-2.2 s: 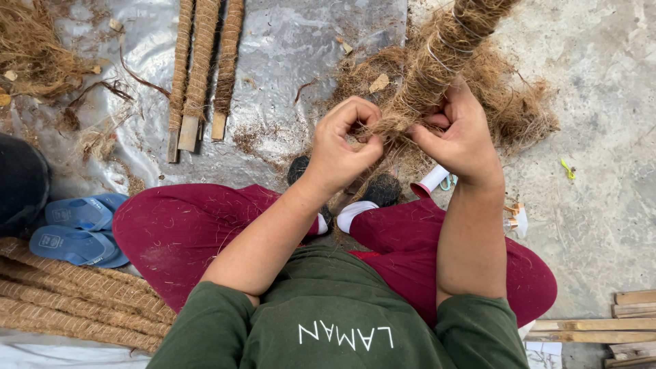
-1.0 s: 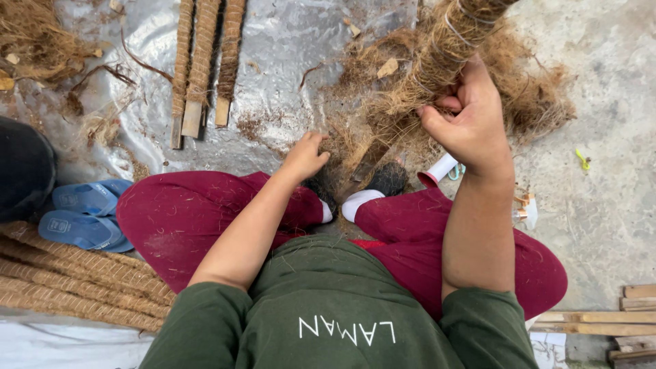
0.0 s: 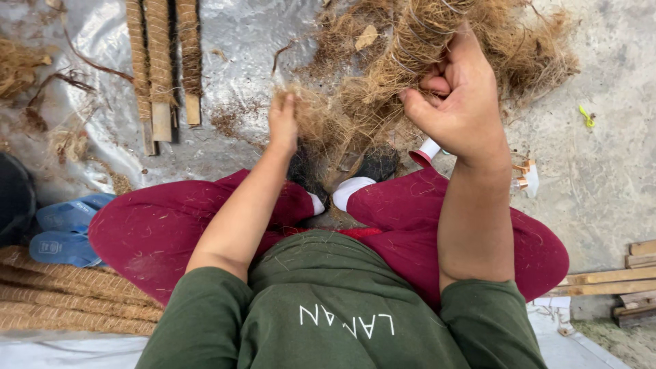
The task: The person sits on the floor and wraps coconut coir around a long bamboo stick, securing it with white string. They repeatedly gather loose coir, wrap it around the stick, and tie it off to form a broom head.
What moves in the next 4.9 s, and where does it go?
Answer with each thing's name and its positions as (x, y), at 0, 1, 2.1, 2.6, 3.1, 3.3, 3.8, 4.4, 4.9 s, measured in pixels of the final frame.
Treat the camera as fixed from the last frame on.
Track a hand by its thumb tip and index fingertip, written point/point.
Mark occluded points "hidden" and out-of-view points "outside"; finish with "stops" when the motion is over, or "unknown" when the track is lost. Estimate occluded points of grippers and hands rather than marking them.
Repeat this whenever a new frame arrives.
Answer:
coir-wrapped bamboo stick: (412, 49) (415, 32) (411, 34) (401, 31) (390, 38) (392, 32) (399, 28) stops
small tuft of coir: (313, 113) (376, 108) (382, 97) (366, 111) (341, 106) (347, 105) (360, 103) (350, 109) (369, 110)
left hand: (292, 90)/(296, 86) (348, 144)/(363, 78) (383, 107)/(387, 61) (358, 122)/(355, 94) (350, 114)/(336, 75) (332, 120)/(350, 68) (346, 104)/(350, 104) (359, 109)/(354, 94) (357, 130)/(362, 111)
right hand: (409, 92)/(426, 23) (409, 87)/(423, 28) (410, 111)/(420, 46) (382, 122)/(420, 42) (370, 115)/(413, 39) (364, 117)/(411, 39) (387, 91)/(417, 43) (400, 94)/(413, 48) (385, 114)/(404, 63)

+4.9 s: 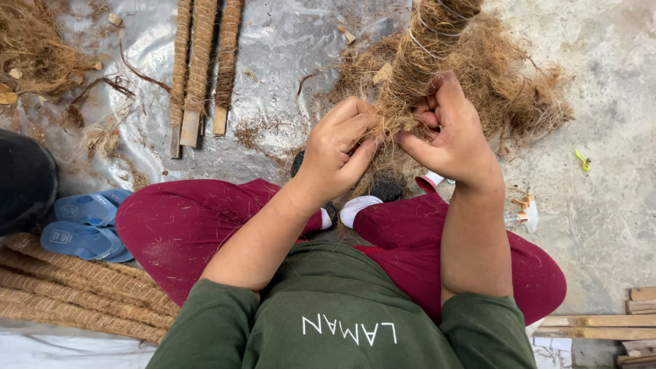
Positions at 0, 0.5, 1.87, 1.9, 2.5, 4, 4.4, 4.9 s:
coir-wrapped bamboo stick: (416, 64) (396, 70) (402, 64) (402, 64) (398, 64) (344, 63) (366, 65) (401, 71)
white string: (424, 49) (424, 49) (424, 49) (424, 49) (424, 49) (391, 103) (374, 110) (399, 110)
small tuft of coir: (387, 125) (356, 123) (378, 119) (379, 119) (381, 118) hidden hidden hidden
left hand: (374, 143)/(380, 125) (362, 121)/(350, 118) (365, 112)/(371, 91) (363, 118)/(371, 92) (388, 126)/(389, 90) (368, 109)/(363, 84) (381, 125)/(375, 108) (399, 138)/(388, 90)
right hand: (399, 133)/(419, 90) (404, 133)/(413, 87) (399, 125)/(405, 74) (397, 125)/(403, 74) (392, 133)/(410, 79) (433, 104)/(429, 104) (391, 116)/(393, 107) (399, 114)/(391, 111)

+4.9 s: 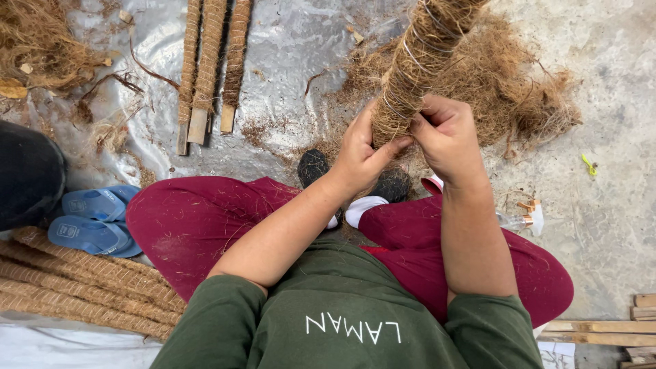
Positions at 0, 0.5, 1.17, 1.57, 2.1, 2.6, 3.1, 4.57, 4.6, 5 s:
coir-wrapped bamboo stick: (412, 72) (392, 61) (418, 79) (382, 70) (392, 70) (420, 81) (411, 75) (389, 83) (394, 83) (411, 88)
white string: (410, 111) (408, 121) (413, 123) (405, 129) (395, 143) (403, 143) (397, 125) (391, 125) (391, 132) (397, 125)
left hand: (408, 139)/(398, 90) (392, 127)/(385, 99) (395, 162)/(405, 124) (389, 139)/(381, 109) (380, 142)/(372, 105) (389, 151)/(389, 111) (387, 129)/(391, 110) (363, 130)/(385, 136) (364, 132)/(387, 142) (374, 139)/(396, 123)
right hand: (408, 115)/(400, 111) (418, 141)/(438, 152) (411, 126)/(423, 128) (406, 135)/(433, 144) (390, 157)/(413, 157) (414, 149)/(430, 162) (401, 128)/(418, 136) (393, 139)/(392, 109) (394, 144)/(389, 113) (389, 137)/(396, 106)

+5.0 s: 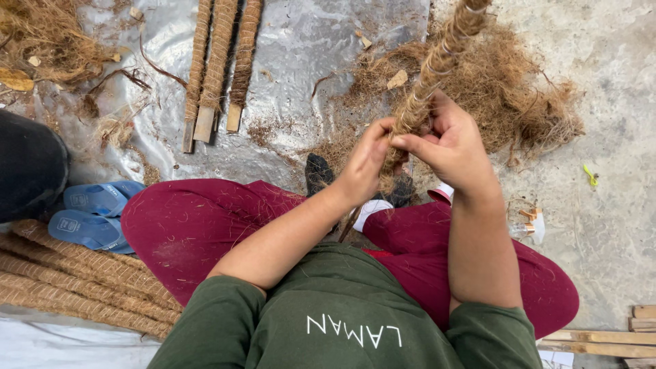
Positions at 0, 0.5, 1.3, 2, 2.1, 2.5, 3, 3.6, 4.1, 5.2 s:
coir-wrapped bamboo stick: (420, 92) (404, 78) (422, 94) (368, 69) (361, 70) (387, 90) (415, 85) (380, 87) (395, 96) (382, 89)
white string: (406, 128) (412, 99) (406, 140) (383, 113) (381, 109) (392, 134) (403, 119) (390, 122) (394, 141) (390, 132)
left hand: (382, 141)/(403, 127) (381, 135)/(388, 118) (379, 133)/(409, 140) (356, 121)/(366, 111) (351, 117)/(364, 109) (361, 130)/(386, 142) (380, 145)/(399, 126) (352, 121)/(382, 135) (362, 126)/(388, 163) (355, 125)/(387, 152)
right hand: (398, 141)/(405, 110) (394, 130)/(421, 111) (395, 155)/(394, 124) (420, 136)/(412, 131) (421, 124)/(413, 117) (387, 153)/(379, 119) (389, 136)/(396, 117) (391, 133)/(390, 102) (394, 152)/(391, 123) (393, 139)/(382, 116)

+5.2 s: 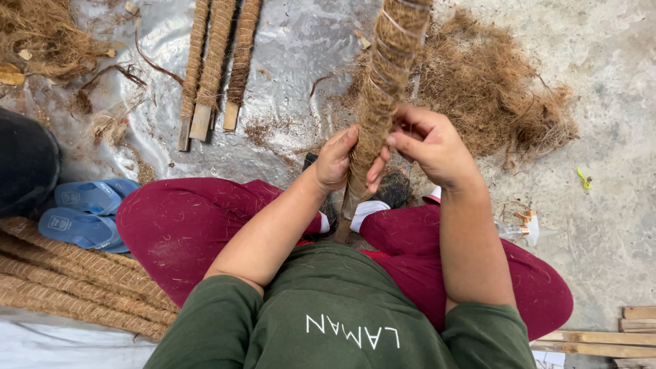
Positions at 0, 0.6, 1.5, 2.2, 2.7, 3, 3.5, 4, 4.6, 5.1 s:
coir-wrapped bamboo stick: (381, 90) (391, 89) (395, 99) (418, 97) (401, 92) (414, 99) (421, 101) (453, 106) (498, 119) (586, 224)
white string: (390, 133) (391, 123) (390, 139) (405, 127) (395, 120) (410, 115) (413, 123) (445, 122) (483, 132) (576, 224)
left hand: (354, 125)/(385, 153) (378, 143)/(385, 125) (370, 123)/(395, 150) (373, 123)/(415, 137) (379, 128)/(395, 129) (365, 124)/(402, 134) (383, 158)/(397, 165) (360, 141)/(353, 150) (283, 91)/(271, 74) (430, 150)/(437, 121)
right hand: (392, 140)/(381, 117) (390, 131)/(403, 109) (399, 141)/(405, 116) (407, 134)/(411, 112) (395, 126)/(414, 123) (407, 124)/(420, 129) (411, 130)/(448, 138) (441, 132)/(479, 143) (481, 138)/(515, 163) (583, 232)/(588, 229)

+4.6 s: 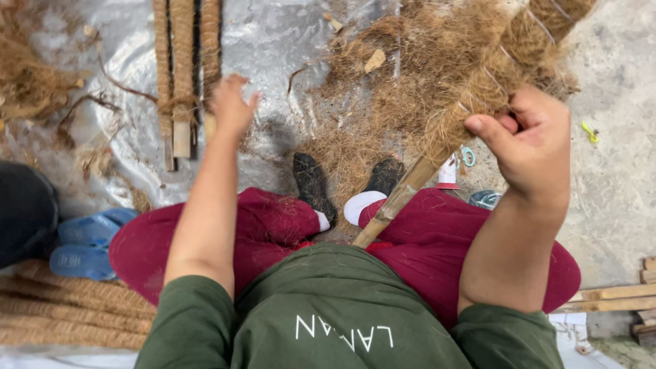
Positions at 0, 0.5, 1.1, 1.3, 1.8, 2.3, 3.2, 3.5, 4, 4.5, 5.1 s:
coir-wrapped bamboo stick: (482, 94) (591, 192) (576, 219) (571, 214) (580, 188) (560, 183) (547, 163) (516, 126) (497, 127) (497, 127) (508, 127)
white string: (467, 111) (580, 192) (539, 220) (530, 219) (536, 194) (539, 183) (518, 170) (484, 146) (478, 137) (474, 138) hidden
large clump of loose coir: (446, 62) (446, 62) (466, 75) (464, 84) (391, 74) (361, 92) (370, 99) (330, 108) (314, 110) (324, 94) (363, 103)
left hand: (261, 92)/(246, 75) (423, 126)/(427, 94) (447, 132)/(468, 81) (440, 114)/(458, 95) (321, 104)/(332, 77) (323, 137)/(311, 117) (352, 84)/(368, 85) (301, 103)/(308, 91) (311, 155)/(318, 141) (299, 91)/(298, 91) (348, 107)/(353, 109)
right hand: (466, 119)/(507, 139) (588, 201)/(594, 195) (544, 233)/(573, 210) (536, 231)/(548, 216) (538, 207)/(558, 189) (541, 193)/(570, 170) (520, 177)/(529, 171) (483, 152)/(492, 144) (478, 143)/(489, 143) (477, 146)/(488, 150) (451, 157)/(463, 149)

